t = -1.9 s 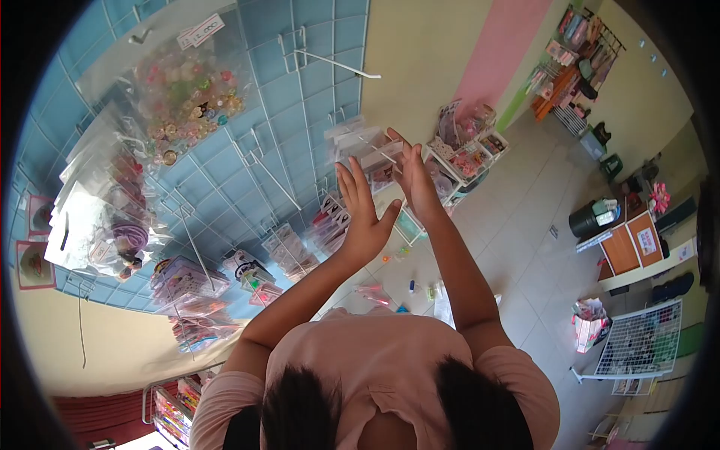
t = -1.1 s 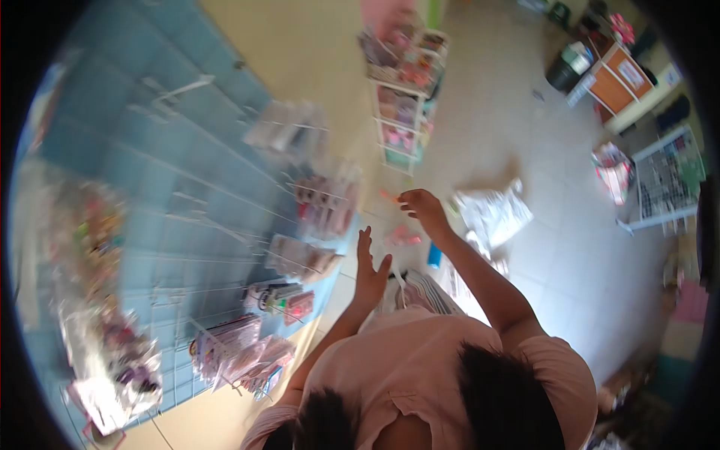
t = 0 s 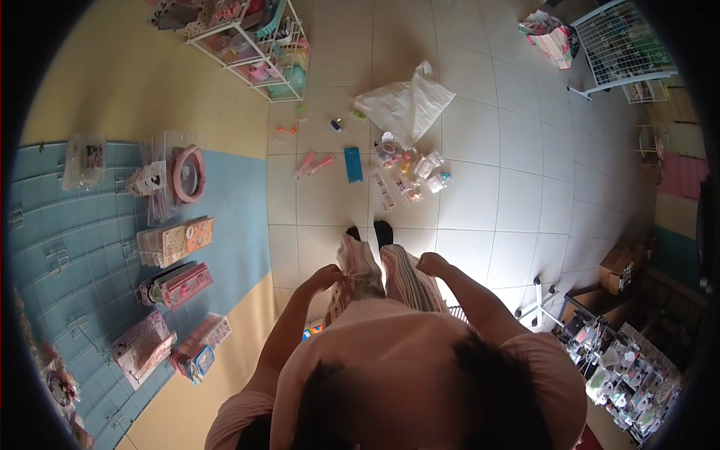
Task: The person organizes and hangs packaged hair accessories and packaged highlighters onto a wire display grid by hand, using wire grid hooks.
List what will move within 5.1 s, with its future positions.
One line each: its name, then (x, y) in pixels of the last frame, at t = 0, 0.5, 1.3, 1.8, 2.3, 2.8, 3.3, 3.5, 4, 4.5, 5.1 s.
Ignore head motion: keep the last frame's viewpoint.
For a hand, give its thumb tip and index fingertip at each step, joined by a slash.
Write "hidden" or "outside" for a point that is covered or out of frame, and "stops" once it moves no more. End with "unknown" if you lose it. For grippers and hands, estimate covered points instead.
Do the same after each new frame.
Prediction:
blue highlighter pack: (353, 164) (353, 164) (345, 171) (347, 172) (346, 176) (342, 182) (341, 182) (341, 182) (340, 181) (337, 184) (227, 235)
dark blue item in clear packet: (336, 125) (336, 125) (336, 125) (336, 125) (336, 125) (336, 125) (336, 125) (336, 125) (350, 119) (356, 160) (368, 180)
lime green item in clear packet: (358, 115) (358, 115) (358, 115) (358, 115) (358, 115) (358, 115) (358, 115) (358, 115) (358, 115) (357, 155) (325, 183)
left hand: (341, 277)/(341, 274) (318, 201)/(318, 198) (336, 177)/(338, 178) (347, 183)/(347, 179) (346, 187)/(345, 182) (342, 195)/(341, 191) (342, 192)/(341, 190) (342, 192)/(341, 191) (342, 191)/(342, 190) (342, 194)/(341, 192) (256, 246)/(239, 230)
right hand: (418, 267)/(422, 267) (379, 187)/(386, 190) (343, 172)/(342, 172) (344, 173)/(343, 172) (345, 175)/(344, 175) (342, 181)/(341, 182) (342, 157)/(348, 156) (334, 134)/(337, 123) (351, 123)/(356, 119) (357, 161)/(357, 156) (359, 199)/(358, 190)

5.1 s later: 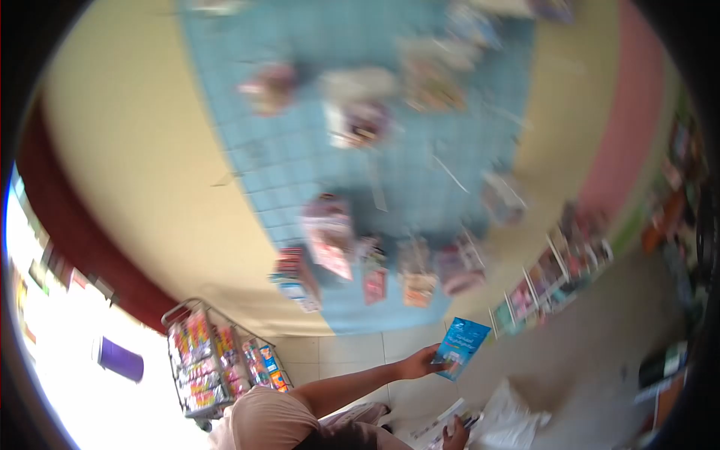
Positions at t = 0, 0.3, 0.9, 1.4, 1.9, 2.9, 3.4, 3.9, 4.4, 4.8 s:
blue highlighter pack: (460, 348) (305, 295) (130, 62) (182, 62) (182, 73) stops
dark blue item in clear packet: (469, 422) (456, 383) (401, 352) (407, 342) (225, 156) (143, 10) (165, 48) (157, 55) (155, 73) (155, 73)
lime green item in clear packet: (453, 389) (446, 380) (389, 347) (391, 337) (180, 170) (154, 194) (145, 175) (144, 153) (151, 63) (177, 41)
left hand: (447, 369)/(456, 352) (313, 339)/(321, 311) (138, 87)/(153, 69) (191, 88)/(197, 78) (142, 201)/(167, 175) (136, 183)/(134, 156) (121, 159)/(126, 158) (113, 120)/(128, 127) (108, 46)/(118, 28) (137, 22)/(144, 10)
right hand: (454, 421)/(460, 417) (438, 389)/(443, 385) (378, 355)/(381, 354) (379, 348)/(385, 345) (157, 185)/(193, 153) (124, 34)/(138, 11) (170, 48)/(144, 37) (167, 65)/(149, 43) (138, 26)/(159, 38) (166, 11)/(186, 25)

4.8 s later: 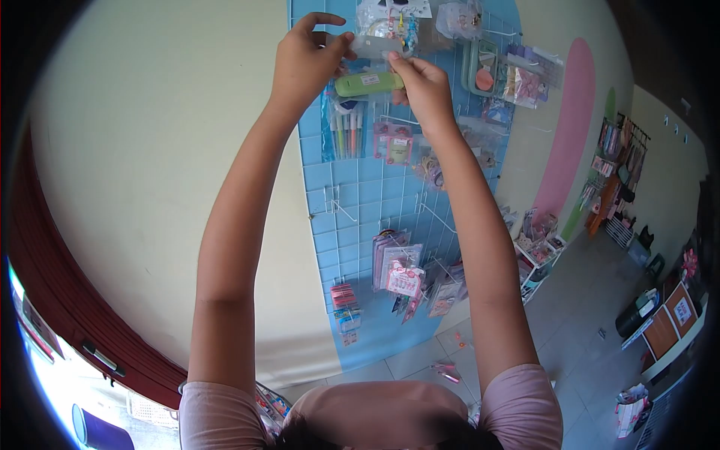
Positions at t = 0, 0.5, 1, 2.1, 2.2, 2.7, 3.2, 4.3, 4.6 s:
lime green item in clear packet: (369, 83) (361, 79) (355, 91) hidden hidden hidden hidden hidden hidden
left hand: (350, 37)/(343, 26) (337, 34)/(335, 27) (255, 126)/(259, 117) (403, 412)/(400, 413) (413, 415)/(410, 416) (453, 407)/(454, 407) (478, 401)/(478, 401) (482, 412)/(483, 406) (482, 409)/(481, 401)
right hand: (392, 56)/(389, 76) (382, 53)/(381, 75) (477, 96)/(468, 102) outside outside (472, 447)/outside (494, 436)/(498, 440) (484, 422)/(490, 426) (474, 426)/(487, 429)

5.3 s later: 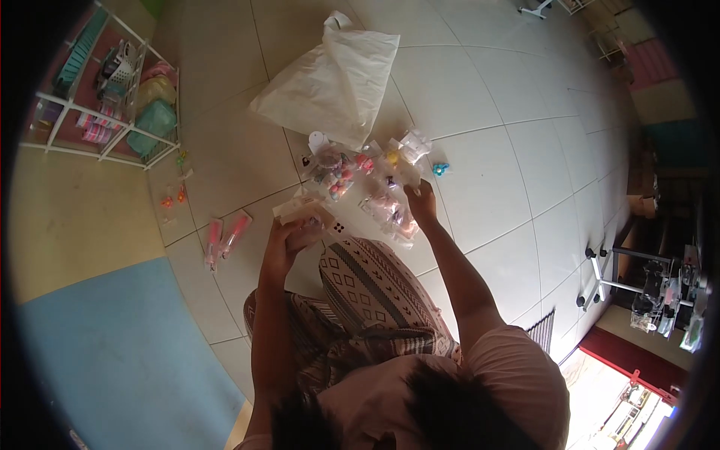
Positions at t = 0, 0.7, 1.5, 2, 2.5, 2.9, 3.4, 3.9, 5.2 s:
peach hair accessory packet: (405, 228) (405, 228) (405, 228) (373, 250) hidden hidden hidden hidden hidden
pale green hair accessory packet: hidden hidden (332, 266) (316, 292) hidden hidden hidden hidden hidden
yellow hair accessory packet: (354, 191) (330, 210) (320, 288) hidden hidden hidden hidden hidden hidden
lilac hair accessory packet: (304, 223) (304, 244) (316, 325) (295, 321) hidden hidden hidden hidden hidden
left hand: (297, 223)/(297, 209) (284, 236)/(306, 202) (301, 337)/(316, 290) (265, 314)/(277, 283) unknown
right hand: (408, 185)/(418, 179) (364, 217)/(352, 208) (354, 301)/(341, 292) (394, 215)/(401, 217) (367, 206)/(373, 199) unknown

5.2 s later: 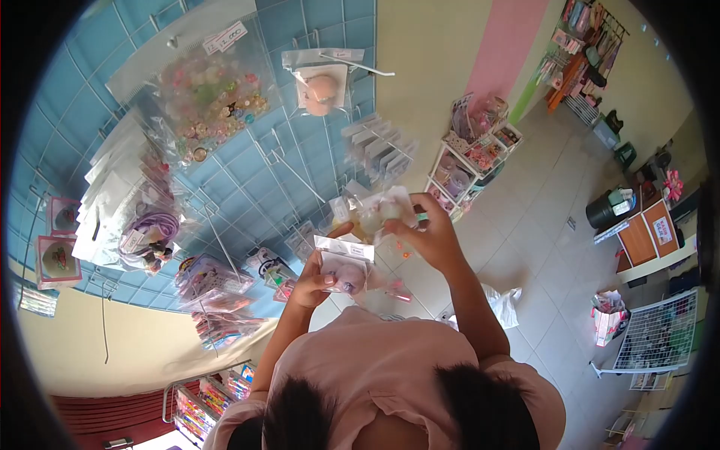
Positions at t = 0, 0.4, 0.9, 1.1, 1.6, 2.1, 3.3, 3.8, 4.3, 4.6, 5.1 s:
pale green hair accessory packet: (385, 214) (356, 212) (374, 206) (460, 130) (399, 112) (320, 92) (313, 94) (313, 94) (313, 94) (313, 94) hidden
yellow hair accessory packet: (356, 228) (328, 231) (320, 226) (324, 230) (323, 242) (316, 250) (329, 238) (383, 126) (386, 121) (380, 123) (298, 108)
lilac hair accessory packet: (344, 270) (333, 272) (319, 273) (317, 275) (316, 284) (316, 288) (321, 289) (326, 283) (333, 285) (331, 286) (326, 252)
left hand: (332, 282)/(348, 230) (319, 284)/(335, 230) (307, 284)/(324, 242) (306, 285)/(323, 246) (304, 291)/(321, 255) (302, 295)/(313, 260) (306, 299)/(323, 252) (317, 285)/(326, 258) (322, 288)/(335, 264) (320, 288)/(333, 262) (335, 265)/(317, 224)
right hand: (389, 224)/(399, 202) (388, 199)/(396, 179) (410, 210)/(411, 195) (456, 165)/(452, 145) (404, 153)/(397, 137) (333, 123)/(329, 121) (367, 222)/(367, 213) (428, 77)/(418, 83) (433, 75)/(425, 74) (414, 70)/(407, 74) (367, 179)/(364, 169)

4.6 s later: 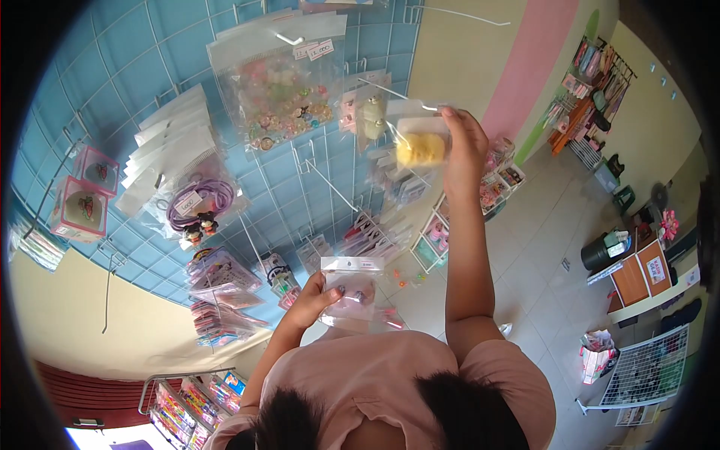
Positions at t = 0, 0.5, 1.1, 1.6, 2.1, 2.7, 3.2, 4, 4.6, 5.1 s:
yellow hair accessory packet: (421, 147) (377, 123) (377, 123) (377, 123) (377, 123) (377, 123) hidden hidden hidden hidden
lilac hair accessory packet: (350, 289) (361, 251) (428, 145) (401, 127) (401, 127) (401, 127) hidden hidden hidden hidden
pale green hair accessory packet: hidden hidden (349, 262) (355, 221) (421, 176) (414, 138) (407, 136) (356, 104) hidden hidden
left hand: (338, 291)/(347, 271) (361, 267)/(346, 230) (342, 253)/(340, 240) (354, 222)/(335, 214) (411, 225)/(412, 188) (369, 223)/(371, 194) (414, 179)/(363, 108) (377, 366)/(389, 366) (414, 394)/(420, 389) (426, 392)/(434, 387)
right hand: (446, 108)/(440, 111) (401, 193)/(397, 186) (451, 113)/(445, 111) (429, 162)/(439, 142) (458, 156)/(454, 146) (435, 100)/(430, 103) (454, 91)/(420, 83) (393, 449)/outside (430, 423)/(428, 425) (441, 382)/(451, 381)

